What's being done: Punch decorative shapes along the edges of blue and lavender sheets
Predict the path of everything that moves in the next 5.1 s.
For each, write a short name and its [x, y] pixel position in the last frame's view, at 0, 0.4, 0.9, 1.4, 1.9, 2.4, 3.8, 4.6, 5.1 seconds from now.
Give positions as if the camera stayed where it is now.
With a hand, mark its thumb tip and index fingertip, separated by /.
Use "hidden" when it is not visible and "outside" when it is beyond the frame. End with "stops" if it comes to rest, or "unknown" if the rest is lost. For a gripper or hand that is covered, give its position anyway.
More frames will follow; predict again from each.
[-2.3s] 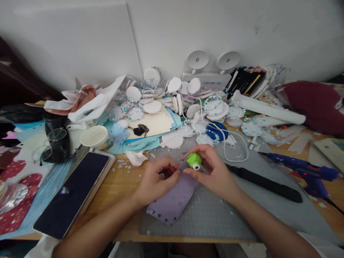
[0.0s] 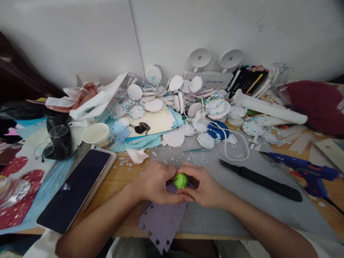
green craft punch: [181, 181] [182, 175] [186, 169] [184, 168] [184, 170] [182, 175] [188, 167] [201, 149] [206, 150]
lavender paper sheet: [163, 215] [165, 209] [164, 196] [162, 195] [163, 197] [163, 208] [165, 196] [161, 202] [167, 200]
left hand: [190, 200]/[172, 187] [177, 182]/[169, 181] [177, 171]/[173, 178] [176, 171]/[174, 175] [176, 171]/[175, 176] [189, 199]/[173, 178] [181, 178]/[174, 181] [181, 189]/[173, 192] [180, 183]/[185, 186]
right hand: [176, 190]/[176, 184] [176, 187]/[175, 177] [181, 182]/[178, 162] [180, 179]/[180, 168] [178, 181]/[178, 170] [176, 184]/[177, 177] [182, 176]/[182, 166] [203, 140]/[186, 156] [206, 143]/[202, 161]

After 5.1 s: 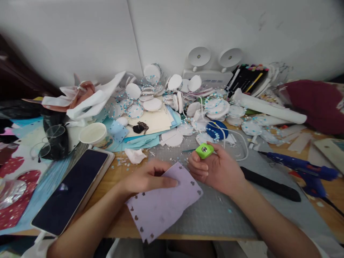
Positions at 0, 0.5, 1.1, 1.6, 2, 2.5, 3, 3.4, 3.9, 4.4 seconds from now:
green craft punch: [204, 150] [189, 164] [184, 178] [184, 175] [183, 172] [182, 172] [181, 170] stops
lavender paper sheet: [164, 201] [166, 198] [160, 207] [158, 206] stops
teal tweezers: [190, 150] [190, 150] [192, 148] [207, 155] [206, 157] [199, 156] [205, 154] [199, 155] [201, 155] [203, 157]
left hand: [178, 184]/[183, 186] [177, 181]/[184, 173] [185, 185]/[184, 177] [182, 177]/[179, 171] [181, 176]/[175, 171] [180, 175]/[175, 170] [179, 174]/[174, 168] [178, 174]/[171, 172] stops
right hand: [204, 143]/[200, 161] [184, 174]/[185, 160] [196, 150]/[191, 151] [212, 155]/[214, 152] [207, 158]/[208, 156] [202, 154]/[202, 153] [208, 152]/[208, 149] [200, 155]/[200, 153] [202, 154]/[202, 153] [202, 158]/[202, 157]

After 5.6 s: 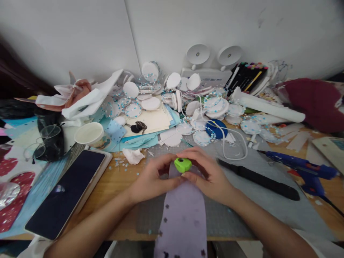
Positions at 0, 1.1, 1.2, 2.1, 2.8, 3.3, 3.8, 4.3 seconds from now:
green craft punch: [183, 165] [185, 162] [187, 163] [187, 168] [177, 180] [177, 182] [175, 183] [175, 188]
lavender paper sheet: [183, 213] [165, 196] [166, 194] [164, 201] [157, 218] [158, 222] [157, 224] [155, 228]
left hand: [182, 179]/[185, 164] [180, 166]/[178, 172] [179, 165]/[176, 174] [177, 166]/[174, 178] [187, 201]/[166, 183] [185, 202]/[168, 185] [186, 204]/[170, 181] [182, 206]/[168, 190]
right hand: [183, 174]/[176, 157] [184, 170]/[181, 157] [183, 172]/[181, 158] [181, 174]/[182, 169] [176, 186]/[177, 186] [177, 188]/[177, 188] [175, 189]/[175, 188] [176, 194]/[174, 192]

